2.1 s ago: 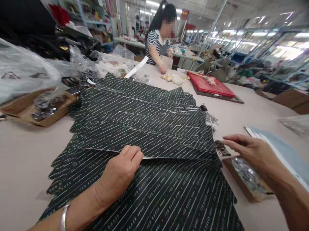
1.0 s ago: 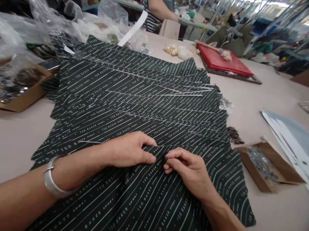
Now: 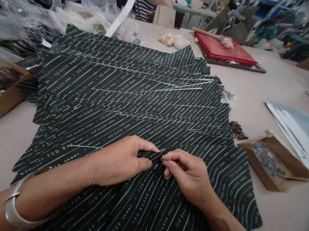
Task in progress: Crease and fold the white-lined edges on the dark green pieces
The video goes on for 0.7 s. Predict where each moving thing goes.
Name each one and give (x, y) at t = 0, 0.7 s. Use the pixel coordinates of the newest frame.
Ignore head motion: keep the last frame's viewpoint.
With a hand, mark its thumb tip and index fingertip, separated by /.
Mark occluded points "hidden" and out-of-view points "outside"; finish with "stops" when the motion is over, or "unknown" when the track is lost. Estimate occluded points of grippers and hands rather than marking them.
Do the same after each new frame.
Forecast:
left hand: (151, 164)/(159, 166) (160, 165)/(160, 164)

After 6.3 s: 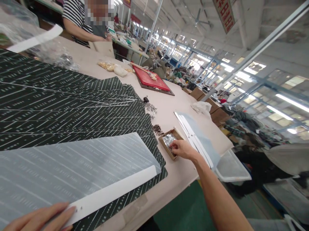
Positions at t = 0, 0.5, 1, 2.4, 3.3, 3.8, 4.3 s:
white-wrapped hand tool with metal tip: hidden hidden hidden hidden hidden (180, 133) (186, 127)
small silver backing plate: hidden (171, 147) (159, 148) (75, 211) hidden hidden hidden
right hand: (175, 151)/(170, 149) (170, 148)/(171, 148) (157, 148)/(157, 147) (79, 209)/(77, 215) (109, 189)/(98, 186) (176, 128)/(178, 127) (189, 127)/(189, 123)

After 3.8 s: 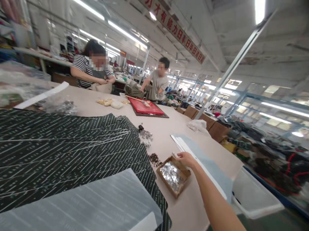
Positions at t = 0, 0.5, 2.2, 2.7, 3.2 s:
white-wrapped hand tool with metal tip: (179, 158) (180, 155) outside outside outside
right hand: (174, 153)/(176, 151) (181, 156)/(182, 150) outside outside outside

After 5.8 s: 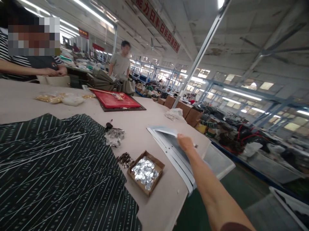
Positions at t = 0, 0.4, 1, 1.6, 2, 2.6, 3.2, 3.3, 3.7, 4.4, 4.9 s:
dark green printed fabric piece with pale backing and white strip: (179, 148) (178, 149) (161, 142) stops
small dark metal badge: hidden hidden hidden (121, 164) (120, 164) (99, 179) outside outside outside outside outside
right hand: (177, 141)/(179, 137) (168, 149)/(169, 145) (157, 149)/(157, 151) (123, 165)/(127, 164) (124, 169)/(128, 170) (94, 183)/(102, 176) outside outside outside outside outside

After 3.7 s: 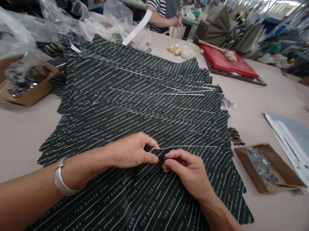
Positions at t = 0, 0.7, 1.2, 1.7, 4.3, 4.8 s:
dark green printed fabric piece with pale backing and white strip: (147, 189) (146, 192) (146, 193) (149, 192) (143, 175) (141, 178)
small silver backing plate: hidden hidden hidden hidden (259, 160) (159, 164)
left hand: (158, 160)/(158, 162) (156, 161)/(162, 163) (157, 161)/(161, 163) (159, 159)/(155, 165) (136, 180)/(158, 173) (147, 187)/(157, 174)
right hand: (165, 161)/(165, 159) (163, 162)/(162, 163) (164, 160)/(163, 161) (168, 161)/(164, 158) (262, 162)/(253, 160) (165, 166)/(163, 170)

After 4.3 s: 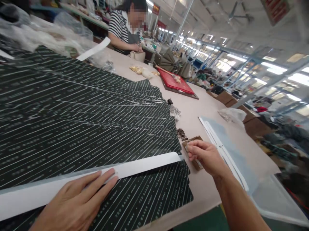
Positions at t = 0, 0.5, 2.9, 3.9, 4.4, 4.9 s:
dark green printed fabric piece with pale backing and white strip: (97, 189) (85, 201) (88, 201) (79, 204) stops
white-wrapped hand tool with metal tip: hidden hidden (184, 148) (137, 161) (132, 162) (117, 179)
small silver backing plate: (187, 147) (116, 171) (113, 174) hidden hidden hidden
left hand: (88, 198)/(114, 181) (100, 199)/(114, 182) (100, 196)/(116, 179) stops
right hand: (186, 147)/(186, 148) (122, 171)/(120, 176) (193, 140)/(193, 138) (143, 140)/(148, 154) (136, 143)/(137, 162) (103, 168)/(112, 187)

